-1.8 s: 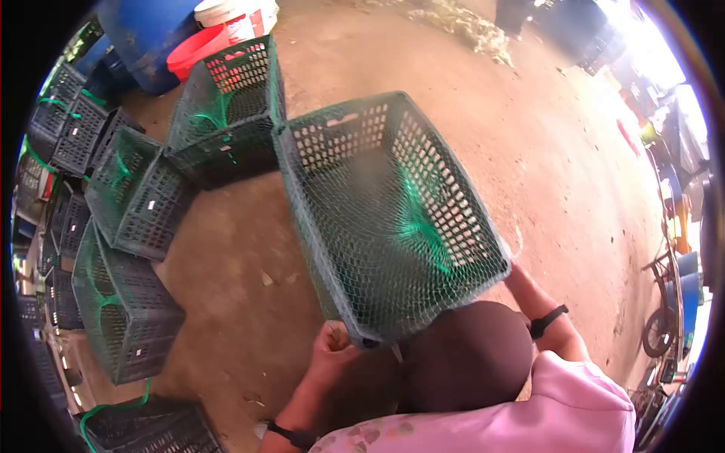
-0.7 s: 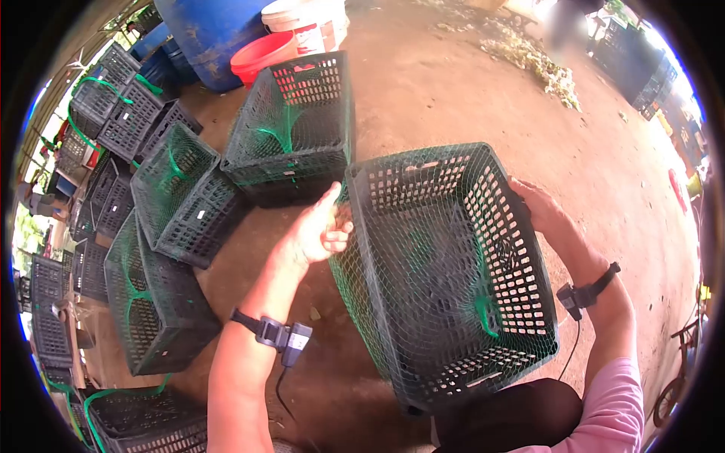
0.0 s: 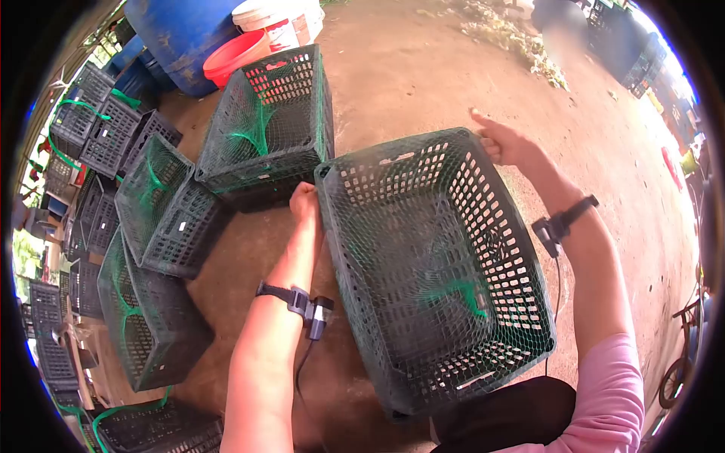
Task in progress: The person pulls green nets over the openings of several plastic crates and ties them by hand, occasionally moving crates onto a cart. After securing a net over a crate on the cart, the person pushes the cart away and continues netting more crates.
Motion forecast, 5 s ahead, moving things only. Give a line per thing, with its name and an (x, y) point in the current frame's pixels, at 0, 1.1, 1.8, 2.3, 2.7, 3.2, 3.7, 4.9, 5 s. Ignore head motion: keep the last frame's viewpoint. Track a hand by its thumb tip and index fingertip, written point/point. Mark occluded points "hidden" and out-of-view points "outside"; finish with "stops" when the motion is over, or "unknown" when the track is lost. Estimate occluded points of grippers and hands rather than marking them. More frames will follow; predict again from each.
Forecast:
black plastic crate: (433, 272) (446, 164) (188, 123) (192, 117) stops
green mesh net: (455, 292) (480, 86) (187, 73) (198, 63) stops
black plastic crate: (156, 430) (156, 430) (161, 445) outside (181, 415) (272, 328) (267, 355) stops
green mesh net: (104, 414) (104, 414) (106, 410) outside (161, 307) (412, 280) (448, 273) (279, 347) (278, 349)
left hand: (321, 186)/(319, 194) (255, 360)/(266, 261) unknown
right hand: (473, 119)/(473, 138) (542, 191)/(526, 167) (139, 61)/(139, 28) outside (126, 390)/(141, 392) (399, 338)/(395, 342) unknown

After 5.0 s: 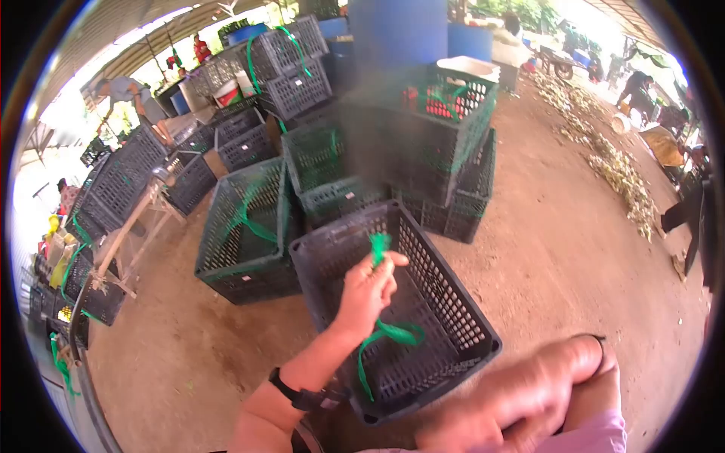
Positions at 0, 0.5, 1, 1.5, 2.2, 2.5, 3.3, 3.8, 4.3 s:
green mesh net: (383, 323) (406, 326) (406, 299) (413, 288) (409, 280) (399, 284) (424, 343) (440, 261) (436, 271)
left hand: (391, 261)/(405, 264) (422, 285)/(430, 292) (411, 277)/(383, 244) (383, 271)/(377, 268) (351, 255)/(350, 257) (299, 263)/(291, 259) (347, 302)/(342, 305) (339, 219)/(339, 228) (344, 264)/(347, 284)
right hand: (496, 447)/(452, 445) (433, 289)/(430, 253) (437, 263)/(450, 264) (438, 263)/(457, 265) (489, 216)/(486, 221) (512, 222)/(507, 226) (527, 325)/(528, 326) (547, 222)/(543, 226) (522, 289)/(513, 300)

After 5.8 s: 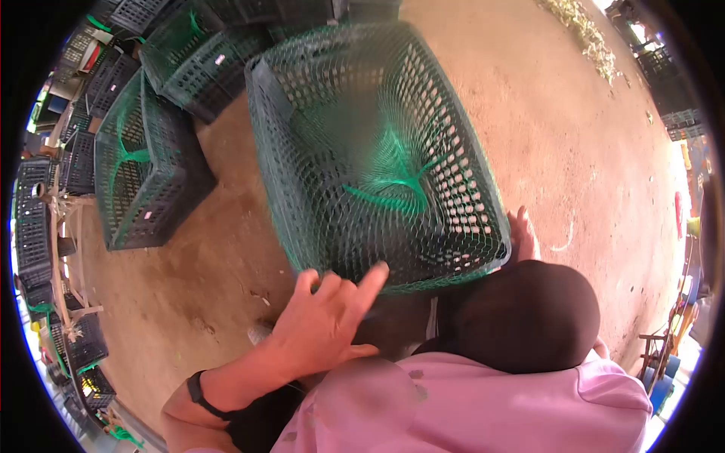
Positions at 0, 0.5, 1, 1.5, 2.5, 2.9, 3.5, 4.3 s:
black plastic crate: (374, 159) (372, 186) (374, 163) (518, 144) (499, 150) (511, 125) hidden hidden
green mesh net: (391, 187) (386, 191) (360, 197) (528, 153) (480, 117) (491, 67) hidden hidden
left hand: (370, 334)/(380, 270) (330, 343)/(337, 339) (244, 213)/(240, 205) (322, 143)/(301, 101) (197, 182)/(186, 184) (160, 216)/(147, 189) outside outside
right hand: (521, 208)/(502, 216) (507, 199)/(471, 205) (469, 134)/(453, 126) (593, 180)/(590, 161) (553, 198)/(538, 197) (552, 196)/(551, 186) unknown

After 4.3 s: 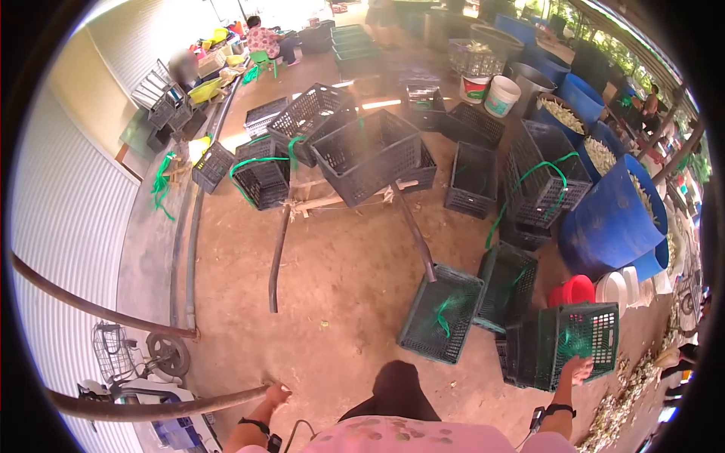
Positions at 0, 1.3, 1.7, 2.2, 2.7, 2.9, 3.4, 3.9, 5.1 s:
black plastic crate: (575, 345) (560, 253) stops
green mesh net: (580, 340) hidden (582, 286) stops
green mesh net: hidden (328, 108) (318, 84) (347, 59) (361, 57) (369, 59) (353, 69) (354, 67) (348, 86)
left hand: (291, 394)/(288, 392) (300, 132)/(305, 137) (324, 80)/(328, 84) (347, 61)/(350, 68) (356, 56)/(354, 58) (355, 59)/(347, 64) (353, 61)/(350, 67) (345, 65)/(340, 66) (306, 66)/(308, 67)
right hand: (586, 356)/(590, 358) (329, 117)/(329, 117) (333, 96)/(335, 96) (340, 4)/(334, 8) (367, 59)/(369, 62) (367, 58)/(368, 61) (355, 69)/(359, 72) (370, 67)/(375, 70) (405, 95)/(406, 99)

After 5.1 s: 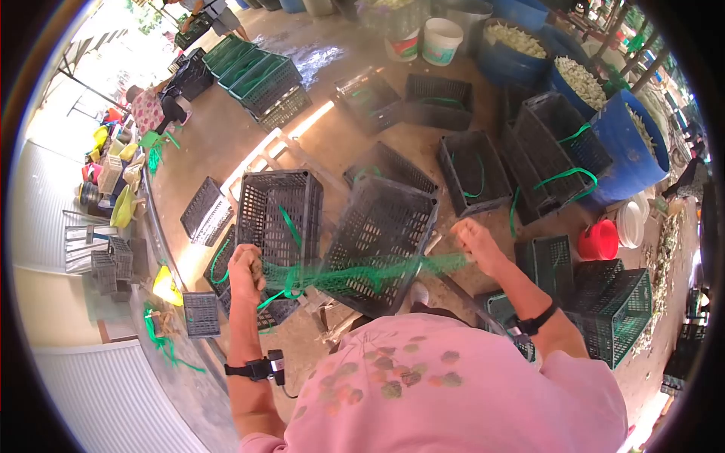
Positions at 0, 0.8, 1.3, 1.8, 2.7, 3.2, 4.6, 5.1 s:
black plastic crate: (379, 243) (379, 243) (418, 216) (398, 261) (391, 255) stops
green mesh net: (365, 273) (375, 258) (366, 234) (357, 318) (365, 242) (375, 258) (402, 265) (395, 275)
left hand: (254, 253)/(257, 252) (276, 280)/(279, 277) (301, 267)/(305, 272) (300, 314)/(303, 317) (237, 214)/(246, 224) (275, 245)/(278, 250) (352, 314)/(354, 312) (353, 314)/(357, 312)
right hand: (457, 235)/(457, 235) (471, 199)/(476, 213) (415, 233)/(417, 233) (390, 339)/(393, 338) (525, 222)/(521, 229) (487, 244)/(485, 243) (469, 294)/(460, 301) (456, 297)/(450, 300)

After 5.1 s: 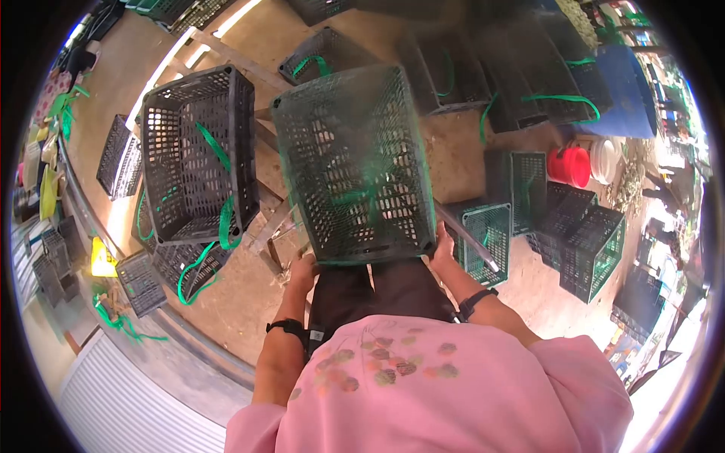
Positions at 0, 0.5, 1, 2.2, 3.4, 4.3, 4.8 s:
black plastic crate: (356, 166) (353, 161) (347, 160) (544, 205) hidden hidden hidden
green mesh net: (362, 195) (367, 185) (342, 196) (542, 210) hidden hidden hidden
black plastic crate: (198, 156) (198, 156) (198, 156) (205, 155) (262, 161) stops
green mesh net: (224, 181) (224, 181) (224, 181) (233, 165) (207, 257) (241, 230) (287, 211)
left hand: (314, 253)/(317, 248) (318, 257)/(310, 247) (291, 256)/(294, 248) (249, 237)/(225, 219) (206, 213)/(210, 211) (269, 227)/(273, 225) (297, 233)/(297, 245)
right hand: (442, 221)/(432, 223) (427, 216)/(410, 210) (436, 191)/(434, 195) (551, 234)/(559, 239) (260, 252)/(259, 257) (300, 214)/(297, 227) (311, 194)/(332, 204)

